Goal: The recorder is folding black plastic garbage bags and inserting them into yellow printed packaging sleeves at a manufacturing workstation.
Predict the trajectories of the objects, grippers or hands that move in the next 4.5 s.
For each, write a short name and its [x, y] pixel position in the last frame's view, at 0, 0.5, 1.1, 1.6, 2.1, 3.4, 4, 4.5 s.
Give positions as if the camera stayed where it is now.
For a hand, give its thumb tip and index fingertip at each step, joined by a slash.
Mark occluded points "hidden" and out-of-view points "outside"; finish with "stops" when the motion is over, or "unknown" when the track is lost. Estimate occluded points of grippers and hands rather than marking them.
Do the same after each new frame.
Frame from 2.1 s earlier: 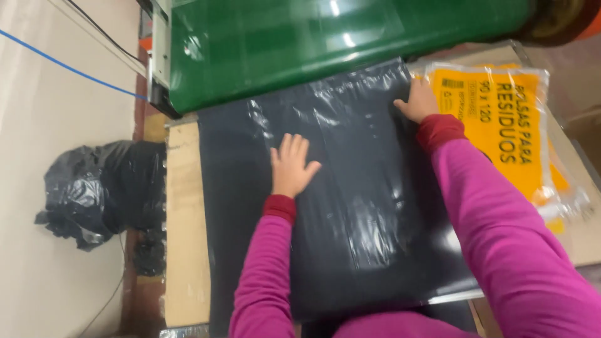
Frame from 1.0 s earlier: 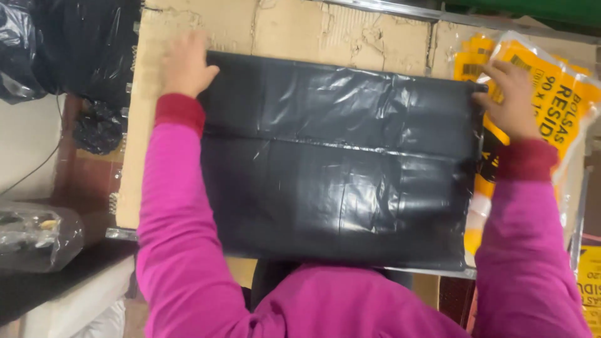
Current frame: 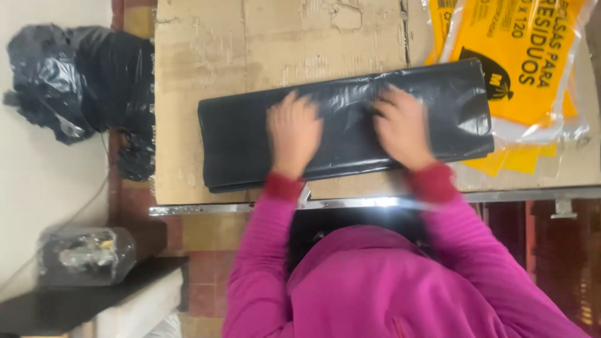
black plastic garbage bag: [346, 125] [356, 131] [370, 151] [414, 129] [428, 137] [472, 102] [400, 166] [349, 145]
yellow printed packaging sleeve: [516, 54] [516, 54] [516, 54] [516, 54] [516, 54] [417, 24] [315, 21] [303, 19]
left hand: [315, 126]/[311, 110] [281, 193]/[264, 156] [329, 119]/[331, 143] [351, 113]/[341, 117] [421, 81]/[410, 74] [366, 76]/[369, 71] [323, 91]/[313, 78] [272, 96]/[265, 88]
right hand: [381, 122]/[379, 107] [401, 121]/[419, 95] [373, 182]/[363, 177] [397, 191]/[391, 196] [497, 106]/[523, 84] [483, 122]/[479, 120] [466, 172]/[458, 175] [385, 209]/[370, 206]

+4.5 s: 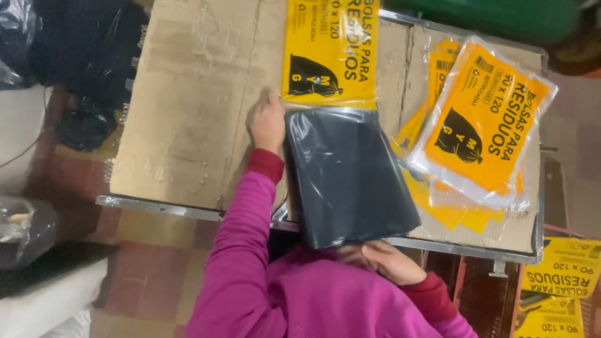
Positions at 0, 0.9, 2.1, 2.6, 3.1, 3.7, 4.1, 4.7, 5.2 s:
black plastic garbage bag: [347, 178] [325, 179] hidden hidden hidden hidden hidden hidden hidden
yellow printed packaging sleeve: [332, 47] [301, 65] [355, 129] outside outside outside hidden hidden hidden
black plastic garbage bag: hidden hidden hidden hidden hidden hidden hidden outside [406, 11]
left hand: [280, 108]/[275, 97] [265, 149]/[273, 128] [333, 225]/[346, 218] unknown
right hand: [369, 247]/[353, 240] [369, 131]/[365, 132] [352, 181]/[335, 188] outside outside [477, 197]/[478, 204] [464, 160]/[463, 160] [456, 144]/[454, 145] [447, 148]/[459, 132]

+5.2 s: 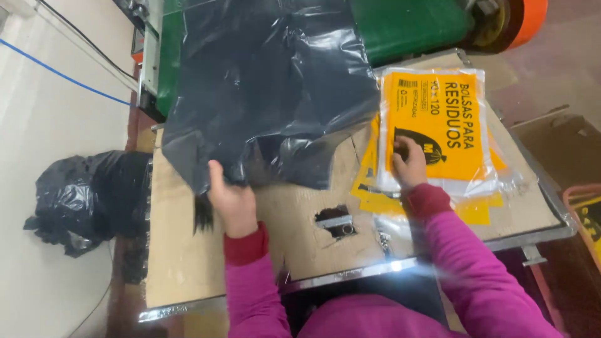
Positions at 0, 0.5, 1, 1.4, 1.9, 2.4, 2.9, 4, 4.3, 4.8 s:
black plastic garbage bag: [268, 89] [283, 231] [294, 145] [296, 170] [305, 178] [312, 180] [308, 188] [300, 203] [321, 209] [350, 211]
left hand: [208, 162]/[215, 147] [62, 200]/[85, 190] [194, 222]/[180, 234] [178, 280]/[182, 285] [294, 177]/[280, 153] [263, 137]/[260, 133] [183, 166]/[202, 171] [220, 269]/[221, 257] [308, 210]/[296, 186] [272, 286]/[268, 281]
right hand: [395, 156]/[397, 139] [430, 248]/[428, 245] [409, 170]/[416, 164] [436, 209]/[446, 194] [349, 176]/[343, 155] [365, 82]/[382, 69] [406, 144]/[390, 133] [402, 229]/[403, 218] [319, 202]/[325, 175] [304, 281]/[295, 246]

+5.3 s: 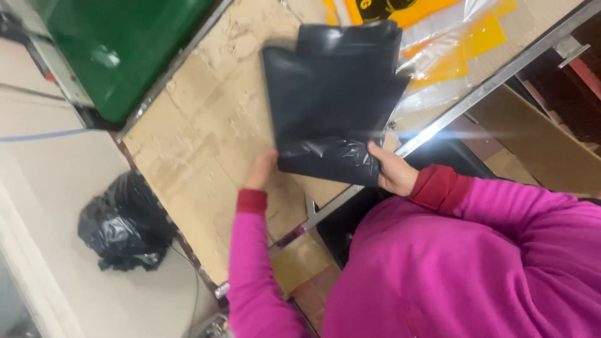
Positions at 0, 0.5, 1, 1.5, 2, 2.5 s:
black plastic garbage bag: [333, 105] [341, 124] [387, 123] [392, 140] [411, 21] [428, 110]
yellow printed packaging sleeve: outside outside outside outside [302, 66] [253, 104]
left hand: [275, 154]/[280, 155] [301, 108]/[283, 106] [372, 32]/[376, 27] [394, 9]/[392, 5] [300, 135]/[300, 135] [297, 144]/[296, 144]
right hand: [368, 147]/[354, 152] [399, 127]/[407, 120] [414, 101]/[407, 92] [420, 127]/[414, 116] [434, 42]/[434, 30] [496, 96]/[490, 84]

